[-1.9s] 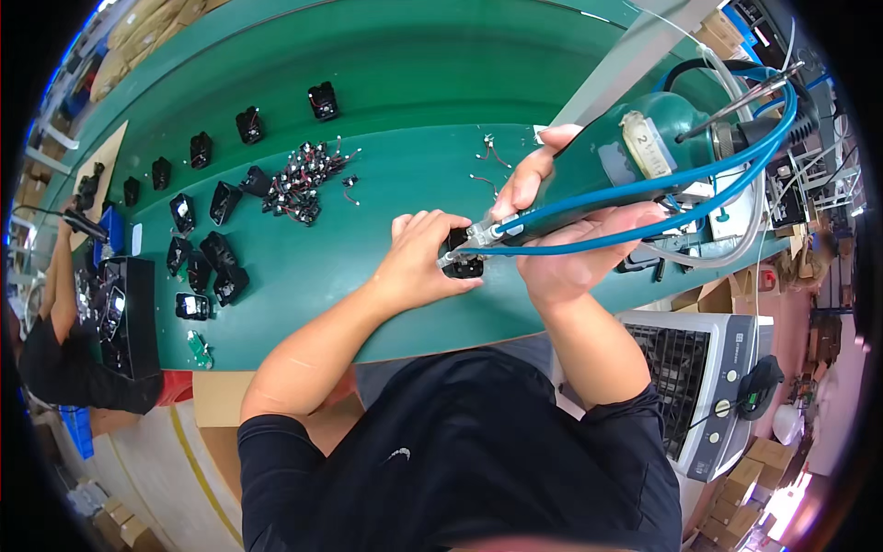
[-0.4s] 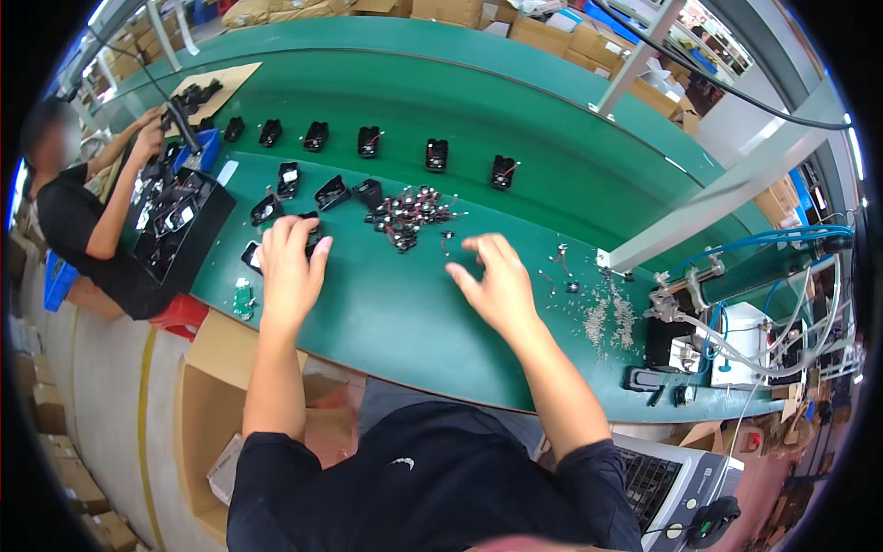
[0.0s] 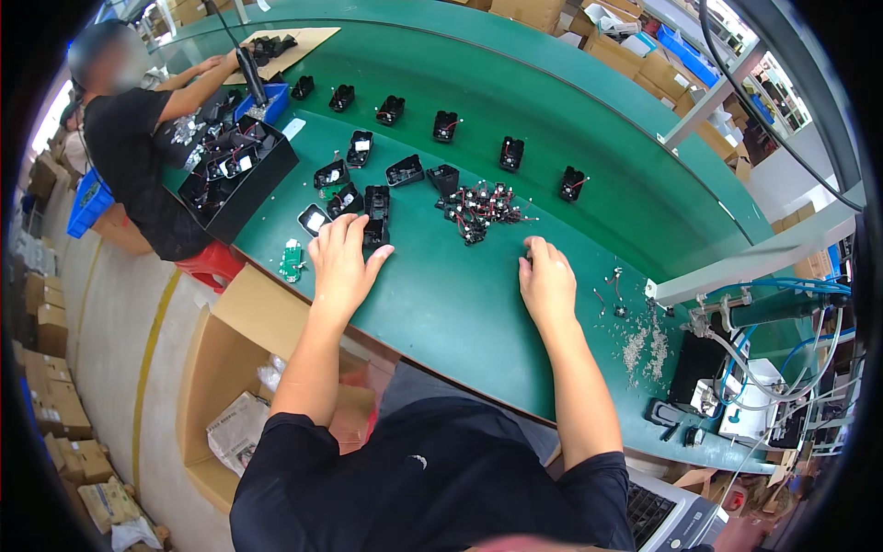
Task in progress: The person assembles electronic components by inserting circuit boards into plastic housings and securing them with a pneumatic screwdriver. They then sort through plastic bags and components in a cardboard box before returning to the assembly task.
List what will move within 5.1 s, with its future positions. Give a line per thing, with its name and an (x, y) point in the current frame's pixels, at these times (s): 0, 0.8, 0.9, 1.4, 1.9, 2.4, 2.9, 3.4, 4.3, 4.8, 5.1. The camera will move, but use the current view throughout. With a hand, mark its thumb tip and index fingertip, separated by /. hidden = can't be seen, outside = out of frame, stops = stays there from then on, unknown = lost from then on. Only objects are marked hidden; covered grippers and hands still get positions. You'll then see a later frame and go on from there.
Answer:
green pneumatic screwdriver: (780, 304) (780, 304) (780, 304) (780, 304) (780, 304) (780, 304) (780, 304) (769, 301) (710, 330) (753, 333) (714, 315)
black plastic housing: (374, 236) (551, 237) (557, 245) (560, 301) (567, 323) (566, 324) (571, 328) (568, 326) (565, 332) stops
small wired circuit board: (528, 254) (541, 325) (544, 327) (571, 341) (568, 336) (563, 329) (569, 333) (563, 333) hidden hidden hidden
left hand: (386, 251)/(364, 217) (565, 229)/(564, 215) (564, 240)/(566, 216) (546, 329)/(570, 278) (547, 351)/(581, 302) (547, 350)/(581, 305) (552, 347)/(587, 311) (554, 358)/(573, 304) (550, 363)/(571, 312) stops
right hand: (524, 260)/(529, 245) (549, 337)/(538, 324) (548, 338)/(543, 328) (571, 352)/(575, 343) (562, 347)/(570, 338) (558, 344)/(565, 336) (565, 352)/(573, 336) (778, 284)/(782, 279) (722, 379)/(688, 293) (775, 390)/(738, 281) (729, 363)/(691, 274)

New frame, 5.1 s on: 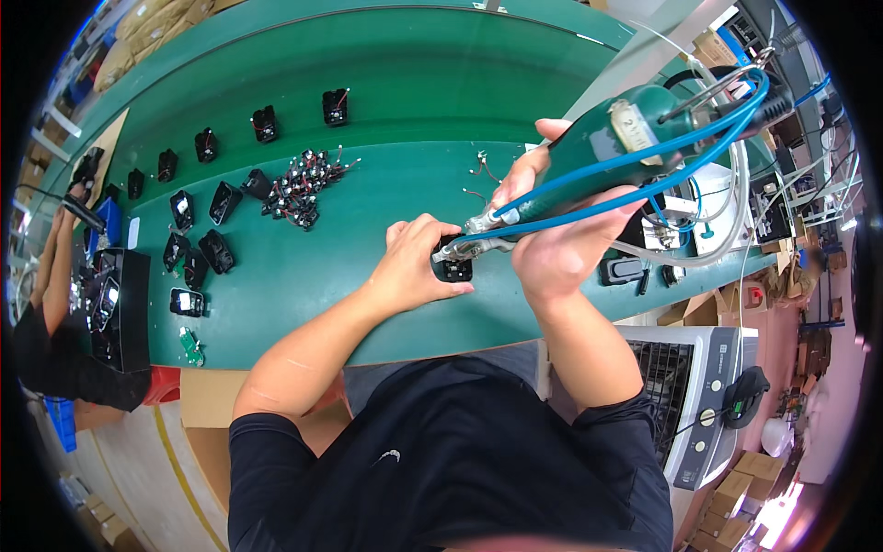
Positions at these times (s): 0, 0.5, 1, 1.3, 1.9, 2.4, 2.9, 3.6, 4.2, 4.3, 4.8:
green pneumatic screwdriver: (600, 155) (580, 170) (706, 136) (666, 162) (687, 118) stops
black plastic housing: (453, 258) (450, 259) (431, 188) (384, 105) (345, 107) stops
black plastic housing: (217, 251) (217, 251) (217, 251) (217, 251) (217, 251) (230, 243) (404, 199) (439, 232) (447, 247) stops
small wired circuit board: hidden hidden hidden hidden hidden (330, 226) (454, 285) (461, 284) (450, 259) stops
left hand: (465, 291)/(456, 230) (464, 293)/(455, 232) (432, 216)/(420, 163) (394, 134)/(386, 91) (244, 275)/(208, 235) (255, 253)/(217, 218) (426, 228)/(413, 165) (450, 265)/(441, 199) (450, 278)/(463, 214) (448, 280)/(463, 217) (447, 278)/(458, 222)
right hand: (652, 209)/(542, 120) (615, 225)/(521, 148) (739, 150)/(724, 95) (653, 171)/(666, 130) (340, 240)/(331, 218) (330, 234)/(332, 221) (457, 292)/(450, 276) (471, 296)/(467, 286) (460, 269)/(462, 260) stops

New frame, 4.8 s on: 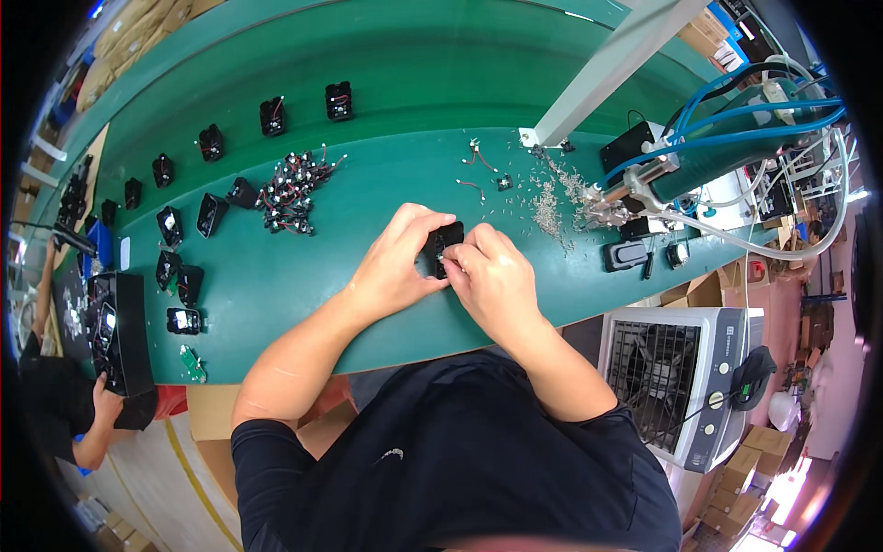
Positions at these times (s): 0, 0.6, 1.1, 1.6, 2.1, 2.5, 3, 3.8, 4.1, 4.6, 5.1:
green pneumatic screwdriver: (717, 155) (717, 155) (658, 133) (629, 170) (643, 148) (598, 147) (588, 153) (575, 134) (731, 147) (744, 176) (710, 90)
black plastic housing: (443, 248) (441, 242) (453, 249) (452, 250) (451, 250) (455, 254) (452, 255) (448, 252) (397, 143) (318, 106) (318, 106)
left hand: (447, 274)/(454, 216) (454, 274)/(439, 211) (461, 280)/(452, 218) (461, 281)/(455, 220) (461, 281)/(454, 220) (461, 282)/(455, 221) (460, 284)/(454, 223) (463, 278)/(451, 217) (415, 164)/(409, 112) (265, 151)/(256, 118) (223, 212)/(200, 177)
right hand: (456, 265)/(454, 258) (604, 205)/(654, 159) (739, 181)/(610, 76) (687, 229)/(551, 129) (718, 221)/(576, 106) (662, 212)/(534, 114) (639, 217)/(517, 132) (636, 181)/(512, 114) (735, 154)/(719, 93) (719, 192)/(753, 163) (318, 246)/(318, 213)

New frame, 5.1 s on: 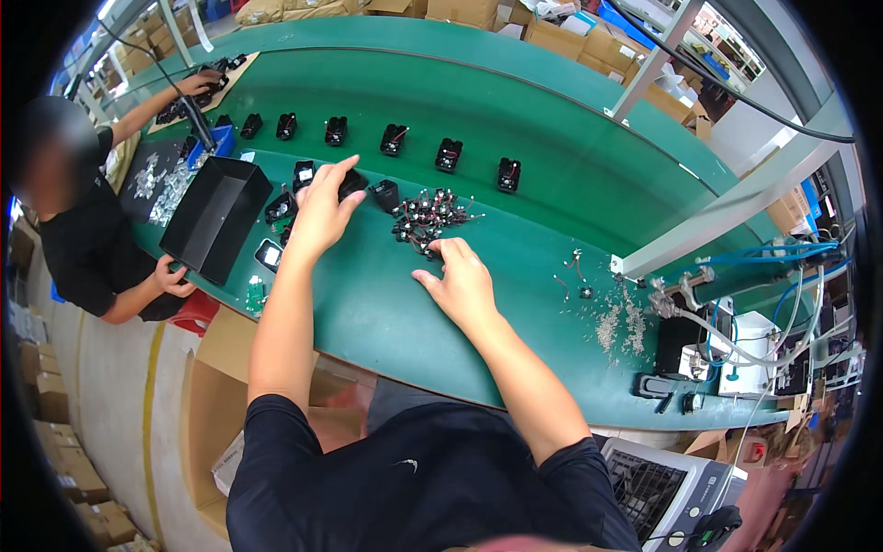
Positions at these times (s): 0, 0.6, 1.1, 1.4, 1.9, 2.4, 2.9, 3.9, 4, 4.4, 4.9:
black plastic housing: (350, 185) (490, 261) (514, 299) (519, 319) (514, 318) (521, 324) (526, 327) (514, 324) stops
small wired circuit board: (433, 251) (517, 332) (529, 356) (537, 339) (513, 328) hidden hidden (512, 330) stops
left hand: (360, 199)/(356, 159) (496, 257)/(500, 235) (515, 327)/(521, 267) (513, 351)/(537, 288) (510, 352)/(536, 292) (517, 356)/(545, 294) (522, 359)/(550, 298) (500, 353)/(535, 297) (505, 354)/(533, 295) (502, 342)/(527, 294) (511, 348)/(522, 295)
right hand: (422, 271)/(436, 247) (513, 338)/(516, 324) (529, 364)/(535, 361) (539, 350)/(541, 340) (521, 337)/(525, 325) (528, 344)/(528, 331) (531, 346)/(531, 331) (519, 338)/(519, 316) (518, 340)/(518, 317) (521, 341)/(523, 309) (758, 256)/(767, 249)

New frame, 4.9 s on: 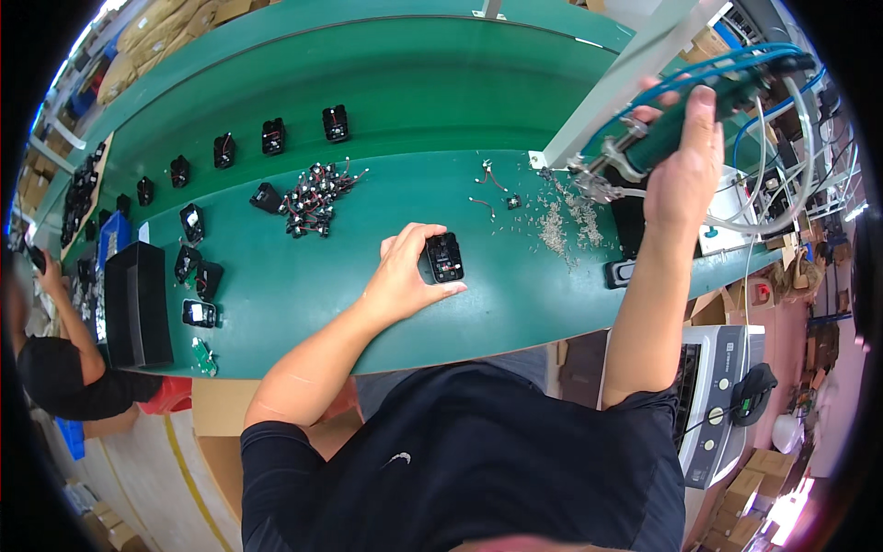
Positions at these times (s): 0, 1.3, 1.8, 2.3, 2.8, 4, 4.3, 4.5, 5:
green pneumatic screwdriver: (683, 124) (584, 191) (634, 165) (561, 169) (562, 171) (725, 169) (705, 116) stops
black plastic housing: (444, 258) (443, 258) (448, 261) (442, 262) (440, 263) (350, 130) stops
black plastic housing: (266, 197) (266, 197) (266, 197) (266, 197) (266, 197) (266, 197) (271, 209) (270, 210) (240, 212)
small wired circuit board: hidden hidden hidden hidden hidden hidden hidden (329, 218) (420, 263)
left hand: (456, 290)/(443, 231) (460, 292)/(448, 235) (458, 292)/(446, 235) (457, 294)/(447, 235) (457, 296)/(448, 238) (250, 211)/(277, 161) (271, 222)/(279, 184) (281, 230)/(276, 184) (266, 216)/(254, 187)
right hand: (697, 99)/(705, 90) (660, 231)/(540, 156) (723, 222)/(578, 106) (627, 212)/(514, 141) (626, 219)/(511, 148) (688, 210)/(743, 172) (343, 257)/(340, 224) (328, 237)/(326, 211) (421, 272)/(413, 249)

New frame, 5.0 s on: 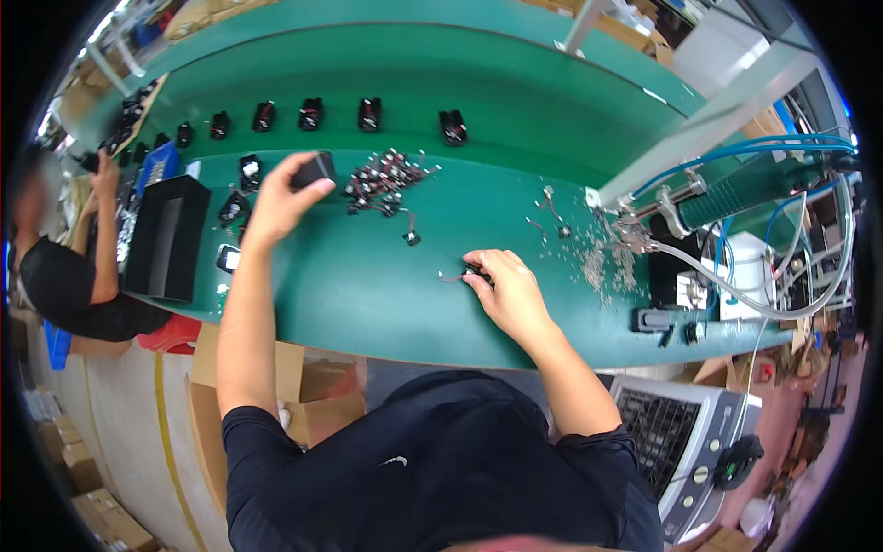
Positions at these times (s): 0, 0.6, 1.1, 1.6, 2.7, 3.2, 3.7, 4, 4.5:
green pneumatic screwdriver: (738, 190) (738, 190) (738, 190) (738, 190) (738, 190) (709, 227) (670, 246) (667, 248) (691, 220)
black plastic housing: (313, 172) (494, 242) (497, 263) (506, 271) (503, 271) (509, 281) stops
small wired circuit board: (470, 269) (490, 296) (508, 279) (499, 286) (498, 280) (505, 290) hidden hidden hidden
left hand: (333, 185)/(327, 154) (478, 222)/(499, 211) (492, 290)/(510, 231) (500, 302)/(517, 247) (499, 298)/(507, 244) (505, 313)/(511, 257) stops
right hand: (469, 278)/(467, 254) (494, 303)/(496, 294) (511, 286)/(517, 278) (506, 291)/(510, 282) (668, 243)/(720, 236) (749, 267)/(682, 172) (692, 299)/(621, 202) (685, 294)/(614, 211) (706, 274)/(646, 175)

